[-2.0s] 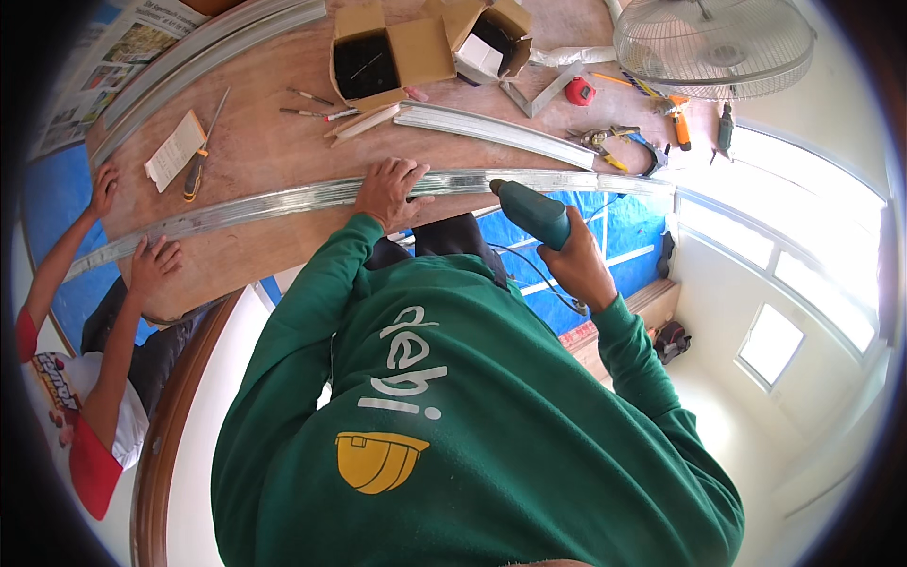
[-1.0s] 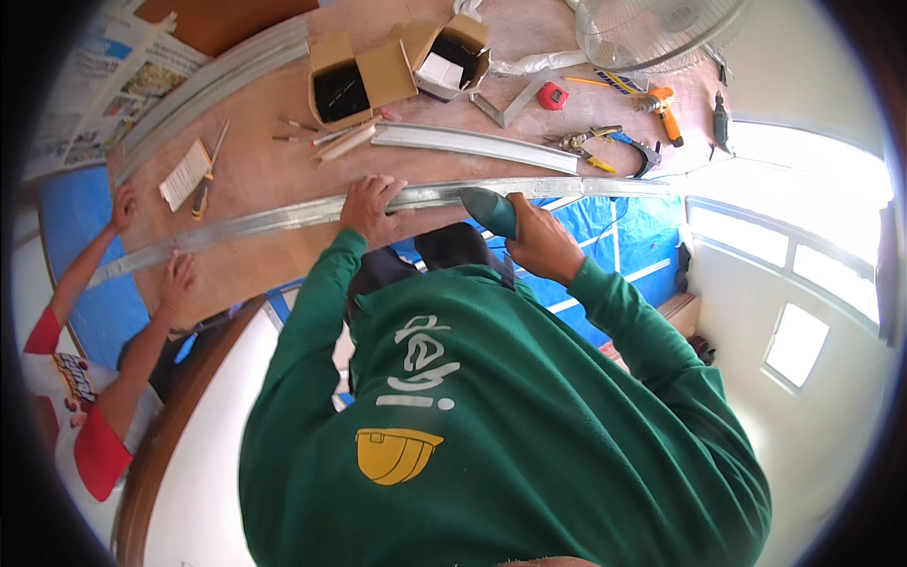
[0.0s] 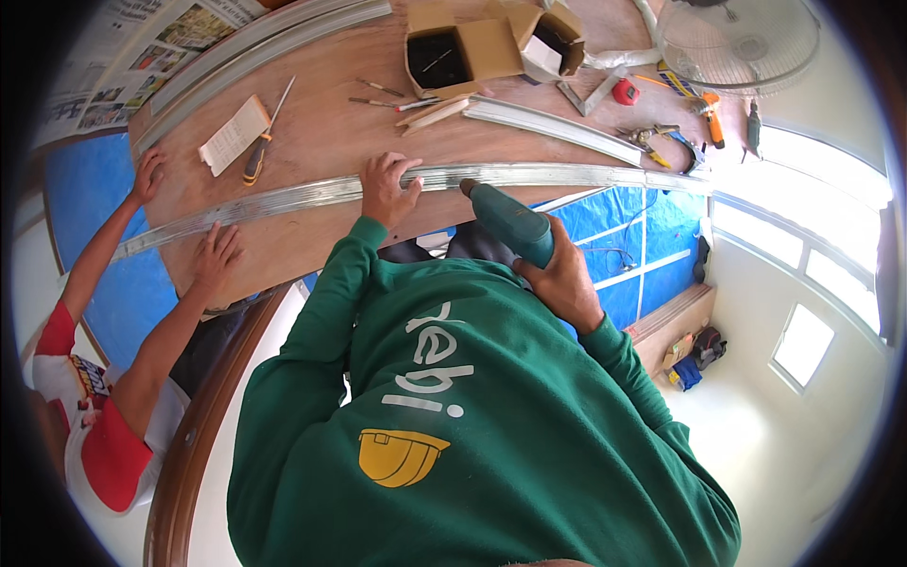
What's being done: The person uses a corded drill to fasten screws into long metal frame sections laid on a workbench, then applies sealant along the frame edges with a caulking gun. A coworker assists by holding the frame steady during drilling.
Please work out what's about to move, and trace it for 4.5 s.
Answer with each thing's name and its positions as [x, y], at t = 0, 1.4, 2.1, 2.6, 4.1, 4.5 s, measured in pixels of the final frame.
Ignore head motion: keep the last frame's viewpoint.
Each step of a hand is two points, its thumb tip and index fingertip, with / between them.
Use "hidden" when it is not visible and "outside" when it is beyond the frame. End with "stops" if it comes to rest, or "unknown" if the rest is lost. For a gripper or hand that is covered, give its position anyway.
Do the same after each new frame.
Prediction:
teal corded drill: [513, 224] [468, 207] [467, 210] [454, 210] [561, 271] [569, 236]
long silver metal frame section: [439, 177] [397, 182] [398, 182] [398, 182] [486, 175] [506, 173]
left hand: [420, 182]/[418, 162] [377, 204]/[370, 169] [378, 203]/[371, 168] [380, 203]/[373, 168] [437, 193]/[433, 164] [484, 189]/[483, 161]
right hand: [519, 263]/[532, 216] [485, 242]/[486, 194] [482, 245]/[487, 194] [479, 239]/[472, 196] [556, 310]/[576, 271] [564, 271]/[587, 236]

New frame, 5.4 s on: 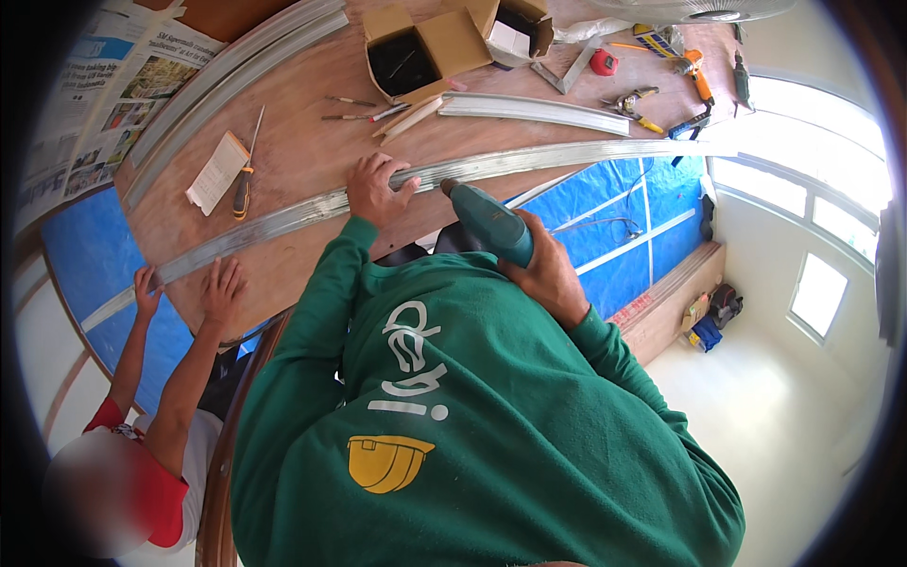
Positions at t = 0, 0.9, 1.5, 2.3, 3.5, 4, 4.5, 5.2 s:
teal corded drill: [492, 223] [459, 213] [451, 203] [475, 221] [454, 198] [514, 217] [549, 229] [510, 217]
long silver metal frame section: [442, 174] [461, 167] [447, 161] [441, 170] [413, 182] [442, 175] [508, 158] [469, 162]
left hand: [417, 181]/[406, 168] [412, 178]/[400, 165] [398, 175]/[393, 162] [419, 178]/[405, 165] [379, 207]/[356, 177] [403, 204]/[384, 173] [503, 176]/[497, 146] [426, 172]/[411, 161]
right hand: [503, 264]/[512, 213] [478, 253]/[478, 204] [474, 239]/[470, 200] [492, 259]/[496, 210] [490, 228]/[478, 184] [533, 259]/[534, 206] [549, 271]/[569, 227] [518, 255]/[531, 211]

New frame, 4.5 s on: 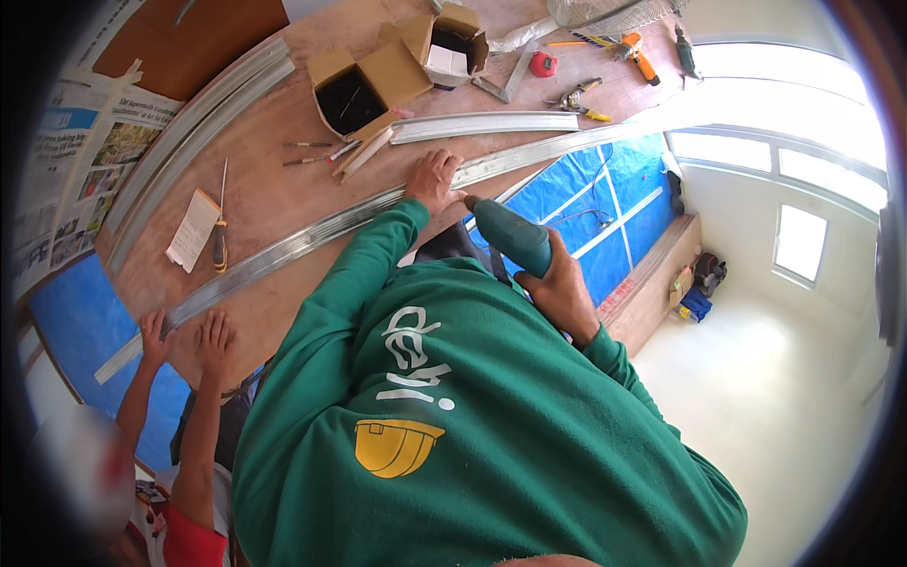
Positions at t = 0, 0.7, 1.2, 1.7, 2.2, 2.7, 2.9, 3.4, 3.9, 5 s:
teal corded drill: [513, 235] [475, 230] [467, 224] [465, 217] [465, 200] [457, 199] [459, 202] [464, 204] [395, 252] [437, 244]
long silver metal frame section: [468, 173] [431, 183] [432, 184] [437, 185] [420, 192] [415, 193] [415, 193] [406, 196] [382, 205] [442, 180]
left hand: [465, 191]/[455, 164] [391, 199]/[375, 191] [394, 199]/[375, 191] [397, 204]/[379, 192] [400, 216]/[383, 191] [404, 214]/[387, 188] [403, 214]/[388, 188] [388, 214]/[372, 193] [318, 235]/[304, 223] [383, 212]/[372, 189]
right hand: [519, 275]/[533, 230] [488, 265]/[494, 221] [484, 257]/[486, 212] [488, 248]/[482, 205] [492, 228]/[483, 191] [492, 215]/[469, 181] [492, 218]/[468, 184] [494, 234]/[478, 186] [429, 280]/[407, 233] [455, 283]/[458, 232]

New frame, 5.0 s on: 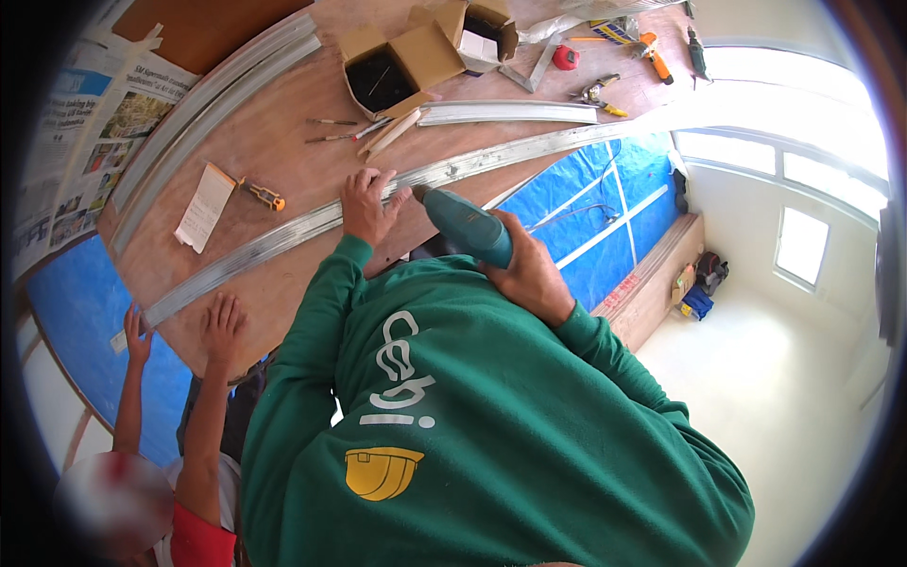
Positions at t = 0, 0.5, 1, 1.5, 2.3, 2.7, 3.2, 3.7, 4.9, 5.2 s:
teal corded drill: [468, 227] [465, 225] [447, 223] [441, 217] [440, 215] [438, 216] [445, 213] [398, 228] stops
long silver metal frame section: [465, 166] [447, 171] [449, 169] [446, 170] [438, 174] [441, 175] [438, 175] [413, 184] [422, 179] [421, 180]
left hand: [405, 196]/[393, 172] [393, 190]/[385, 175] [387, 192]/[381, 175] [380, 209]/[361, 183] [384, 213]/[364, 185] [386, 212]/[366, 185] [387, 214]/[366, 184] [291, 236]/[267, 225] [344, 214]/[323, 200] [349, 211]/[324, 199]
right hand: [485, 266]/[489, 215] [485, 261]/[485, 213] [470, 256]/[466, 212] [470, 251]/[460, 206] [473, 248]/[459, 203] [472, 246]/[456, 202] [472, 250]/[464, 197] [435, 257]/[411, 206] [436, 267]/[420, 216] [429, 264]/[413, 217]

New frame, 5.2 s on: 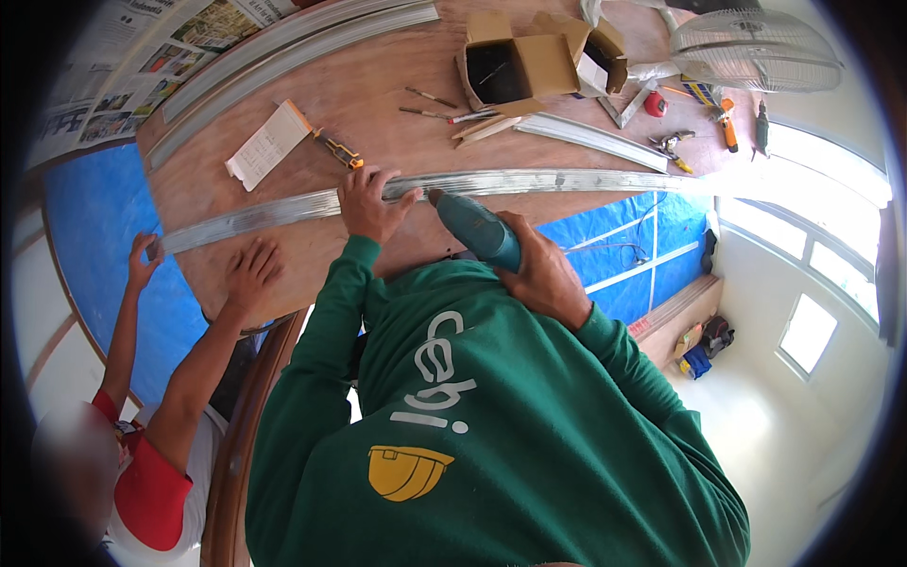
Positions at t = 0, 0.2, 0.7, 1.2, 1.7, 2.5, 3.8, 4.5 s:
teal corded drill: [479, 230] [474, 230] [478, 228] [466, 215] [469, 216] [480, 202] [376, 150] [278, 186]
long silver metal frame section: [499, 181] [501, 181] [501, 182] [499, 178] [496, 180] [475, 181] [457, 176] [415, 174]
left hand: [418, 192]/[395, 173] [420, 193]/[394, 176] [422, 192]/[394, 176] [418, 205]/[399, 172] [422, 204]/[404, 171] [376, 196]/[354, 172] [291, 202]/[270, 188] [276, 199]/[256, 183]
right hand: [501, 268]/[498, 218] [499, 267]/[493, 219] [501, 268]/[499, 215] [502, 246]/[487, 201] [503, 243]/[486, 196] [519, 230]/[494, 176] [398, 193]/[392, 130] [304, 208]/[291, 165]

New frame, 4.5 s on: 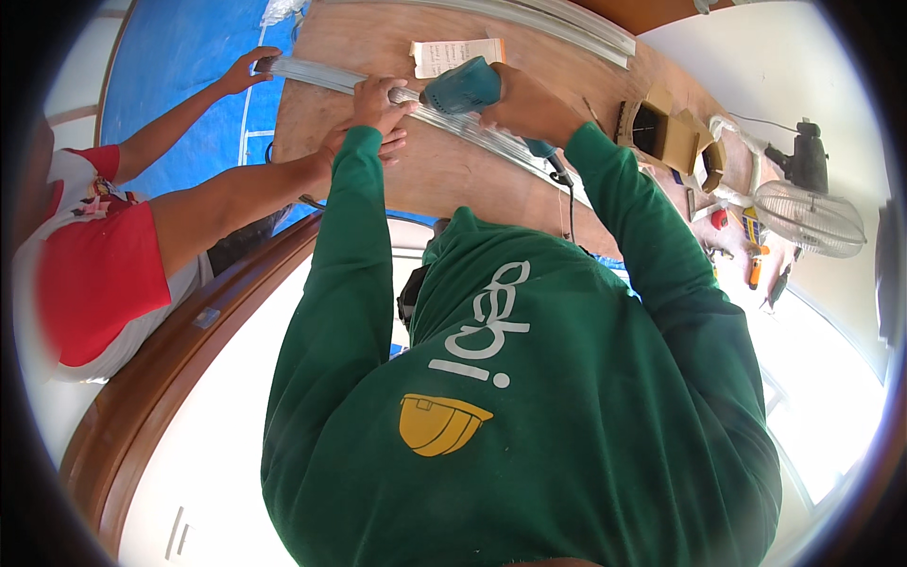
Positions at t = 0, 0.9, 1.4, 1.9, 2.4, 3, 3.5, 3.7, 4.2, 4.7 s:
teal corded drill: [468, 89] [441, 87] [409, 75] [413, 80] [431, 96] [471, 77] [390, 80] [374, 74] [356, 73] [353, 67]
long silver metal frame section: [539, 163] [546, 172] [566, 179] [557, 172] [556, 170] [576, 190] [569, 184] [565, 185] [563, 181] [559, 178]
left hand: [411, 106]/[403, 82] [410, 114]/[402, 88] [391, 110]/[387, 83] [394, 109]/[394, 81] [396, 109]/[402, 78] [479, 155]/[481, 121] [496, 158]/[496, 124] [498, 159]/[499, 124] stops
right hand: [484, 119]/[483, 83] [467, 108]/[468, 88] [434, 96]/[442, 88] [439, 90]/[445, 82] [455, 104]/[447, 81] [498, 102]/[490, 50] [409, 108]/[406, 63] [396, 93]/[390, 62] [376, 93]/[371, 67] [376, 82]/[368, 61]

